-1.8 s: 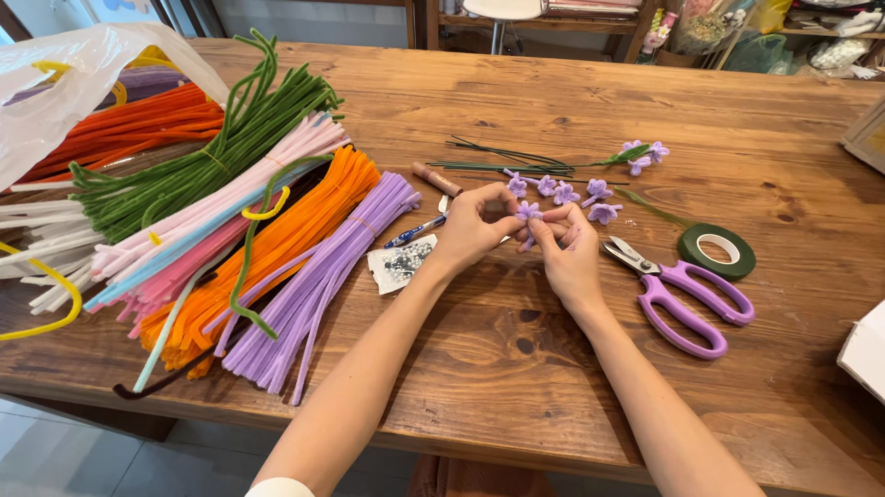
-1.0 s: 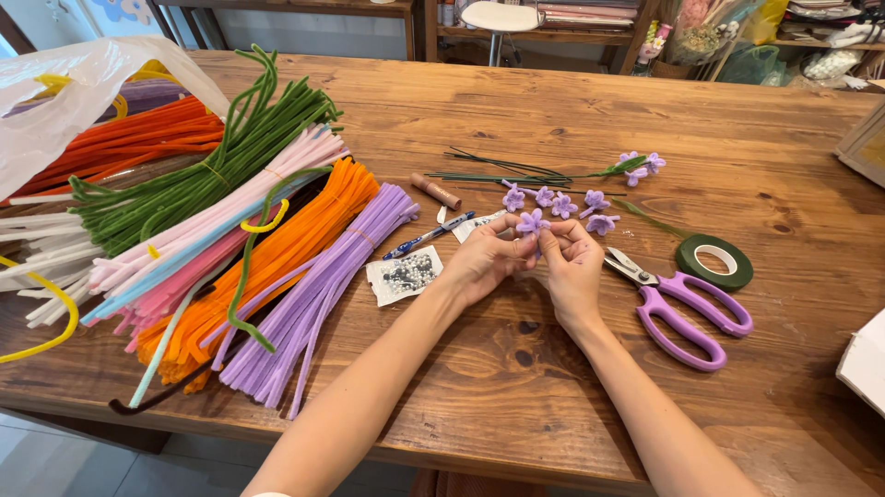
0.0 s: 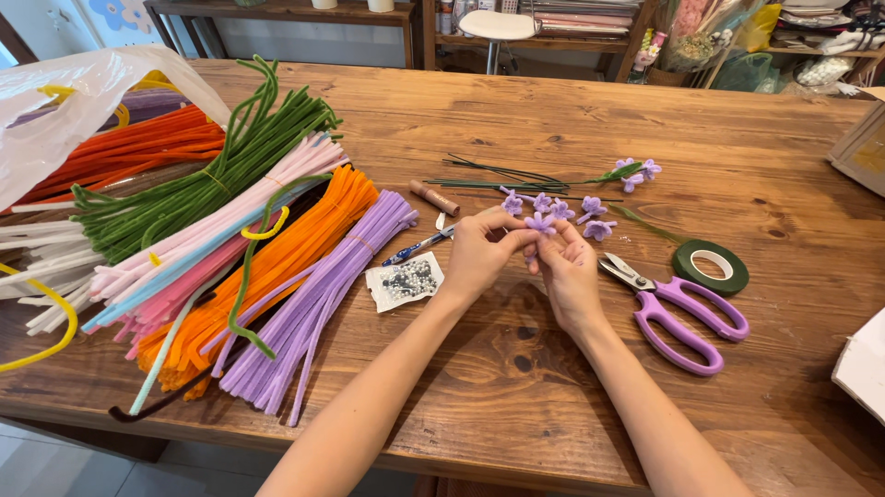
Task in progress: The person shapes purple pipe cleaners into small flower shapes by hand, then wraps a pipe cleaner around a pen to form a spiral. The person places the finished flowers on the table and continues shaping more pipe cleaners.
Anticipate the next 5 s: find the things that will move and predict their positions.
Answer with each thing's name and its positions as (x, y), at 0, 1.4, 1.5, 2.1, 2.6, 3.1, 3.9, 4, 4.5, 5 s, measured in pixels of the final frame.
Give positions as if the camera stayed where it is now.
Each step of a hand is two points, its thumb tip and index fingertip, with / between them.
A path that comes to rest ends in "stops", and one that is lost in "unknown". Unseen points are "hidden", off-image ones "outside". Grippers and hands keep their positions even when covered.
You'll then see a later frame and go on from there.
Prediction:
purple pipe cleaner flower: (541, 225) (530, 236) (531, 241) (530, 251) (525, 251) (527, 241) (531, 249) (531, 249) (530, 244) (537, 247)
left hand: (537, 232)/(533, 223) (530, 232)/(535, 210) (527, 238)/(530, 226) (529, 242)/(536, 224) (528, 238)/(526, 238) (528, 236)/(523, 238) (528, 244)/(520, 246) (530, 245)/(522, 245) (523, 234)/(522, 246) (534, 246)/(532, 241)
right hand: (540, 233)/(540, 224) (532, 233)/(522, 233) (533, 237)/(522, 237) (534, 240)/(527, 246) (535, 245)/(518, 254) (528, 243)/(519, 243) (532, 239)/(527, 247) (533, 237)/(527, 243) (532, 233)/(534, 238) (542, 235)/(538, 245)

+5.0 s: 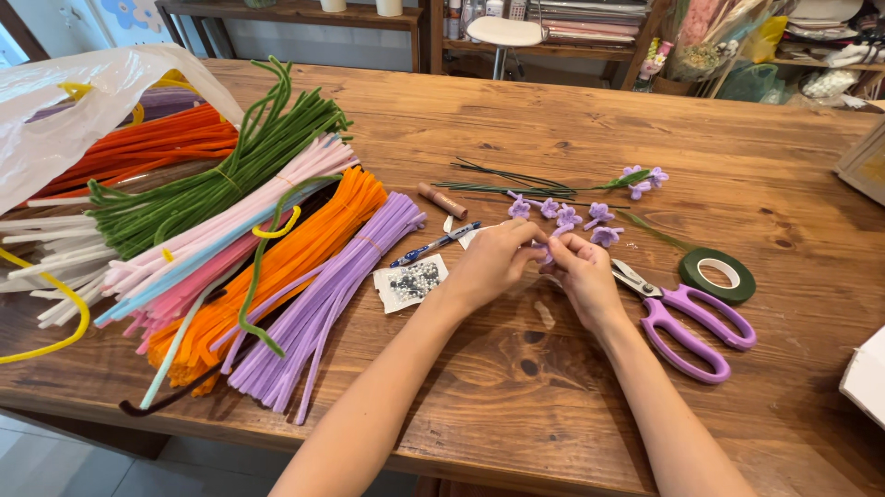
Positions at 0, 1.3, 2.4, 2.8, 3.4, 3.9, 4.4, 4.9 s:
left hand: (544, 250)/(542, 245) (521, 254)/(522, 262) (526, 245)/(532, 237) (528, 240)/(532, 232) (530, 241)/(526, 243) (529, 243)/(529, 235) (534, 256)/(537, 250) (537, 245)/(531, 252)
right hand: (551, 240)/(547, 249) (533, 245)/(531, 253) (537, 242)/(532, 248) (536, 240)/(533, 248) (535, 243)/(532, 251) (534, 243)/(530, 242) (534, 254)/(530, 251) (546, 247)/(540, 247)

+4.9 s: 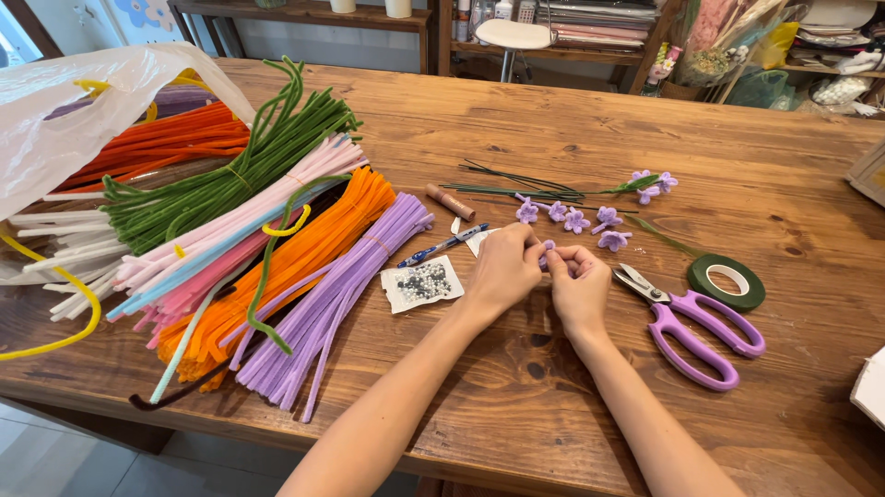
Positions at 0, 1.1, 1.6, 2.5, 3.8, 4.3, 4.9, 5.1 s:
left hand: (542, 246)/(535, 253) (544, 251)/(539, 252) (537, 256)/(531, 262) (528, 249)/(536, 234) (531, 247)/(532, 243) (536, 240)/(535, 235) (526, 252)/(529, 243) (532, 256)/(534, 255)
right hand: (550, 249)/(545, 249) (551, 247)/(547, 246) (544, 250)/(540, 253) (540, 247)/(535, 247) (538, 250)/(535, 249) (532, 248)/(527, 242) (531, 257)/(527, 251) (529, 259)/(530, 260)

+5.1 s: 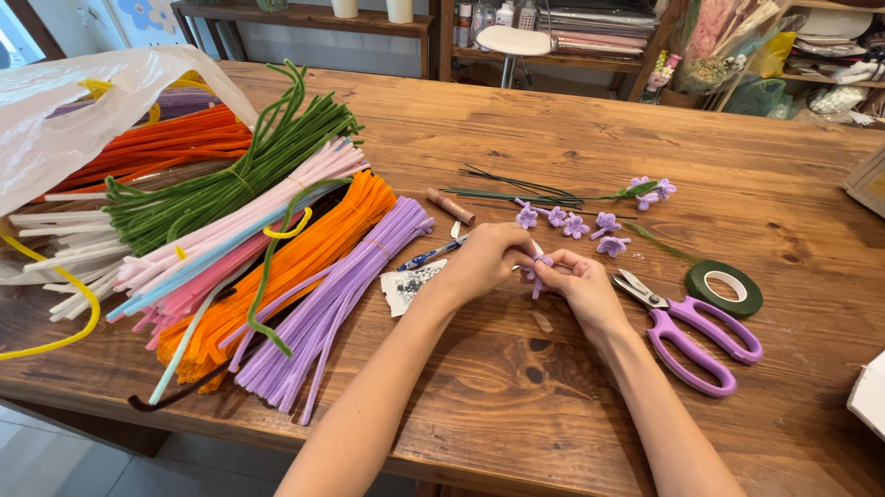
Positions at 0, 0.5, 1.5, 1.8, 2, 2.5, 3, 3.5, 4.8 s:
purple pipe cleaner flower: (536, 269) (545, 262) (549, 258) (549, 261) (548, 267) (555, 256) (544, 253) (538, 260) (533, 268)
right hand: (531, 263)/(533, 264) (546, 256)/(548, 257) (552, 250)/(551, 254) (550, 254)/(548, 255) (546, 253)/(542, 242) (561, 240)/(557, 240) (544, 251)/(543, 241) (538, 259)/(541, 248) (539, 250)/(533, 238)

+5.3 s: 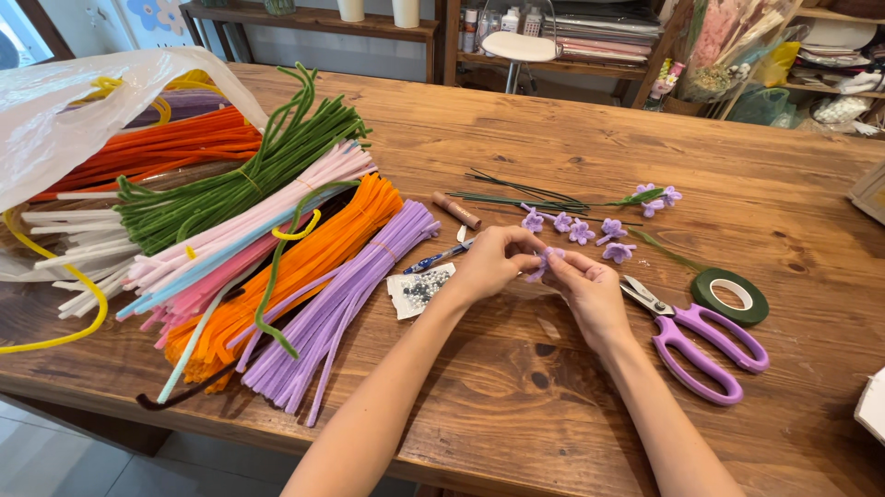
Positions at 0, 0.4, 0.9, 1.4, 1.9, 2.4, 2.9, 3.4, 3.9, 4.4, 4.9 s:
purple pipe cleaner flower: (543, 264) (545, 258) (540, 260) (536, 257) (523, 280) (524, 274) (548, 259) (538, 259) (550, 265) (547, 275) (543, 270)
left hand: (538, 262)/(545, 251) (536, 253)/(538, 249) (534, 247)/(534, 248) (532, 246)/(532, 245) (522, 272)/(523, 275) (531, 258)/(530, 261) (544, 261)/(545, 257) (537, 251)/(538, 244) (545, 259)/(547, 257) (538, 268)/(537, 271) (538, 262)/(538, 265)
right hand: (546, 255)/(542, 247) (530, 266)/(532, 248) (529, 277)/(524, 246) (528, 275)/(525, 269) (529, 280)/(529, 292) (531, 272)/(522, 275) (550, 261)/(542, 259) (541, 262)/(535, 239) (552, 253)/(547, 250) (543, 269)/(539, 266) (544, 266)/(537, 262)

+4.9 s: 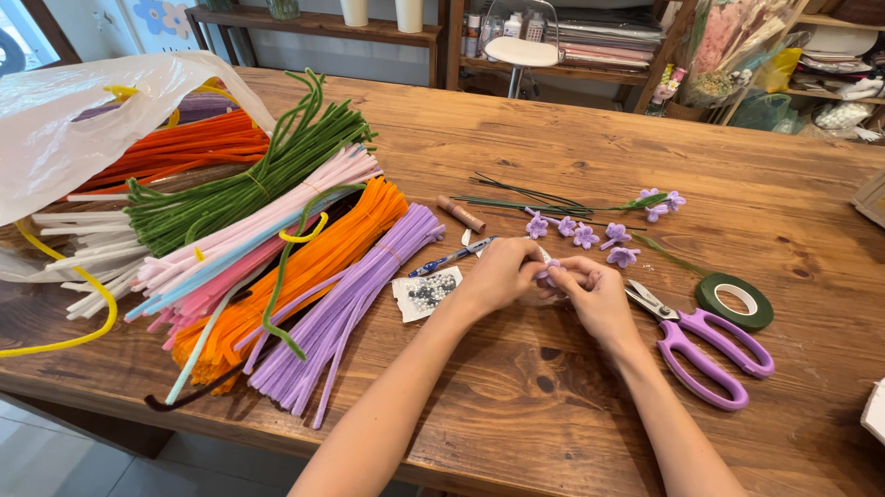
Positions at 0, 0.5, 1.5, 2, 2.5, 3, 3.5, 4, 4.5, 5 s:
purple pipe cleaner flower: (546, 275) (544, 272) (545, 271) (553, 269) (553, 271) (543, 274) (549, 265) (551, 256) (551, 264) (554, 270)
left hand: (542, 266)/(541, 269) (536, 270)/(528, 272) (537, 271)/(527, 274) (541, 266)/(543, 267) (544, 270)/(540, 271) (535, 270)/(532, 275) (539, 268)/(540, 263) (536, 248)/(538, 243) (541, 274)/(539, 267) (546, 271)/(546, 267)
right hand: (548, 270)/(541, 266) (532, 278)/(530, 273) (539, 272)/(533, 278) (554, 266)/(548, 274) (550, 269)/(547, 279) (540, 271)/(537, 280) (545, 265)/(537, 268) (557, 256)/(550, 248) (541, 259)/(534, 262) (553, 263)/(548, 272)

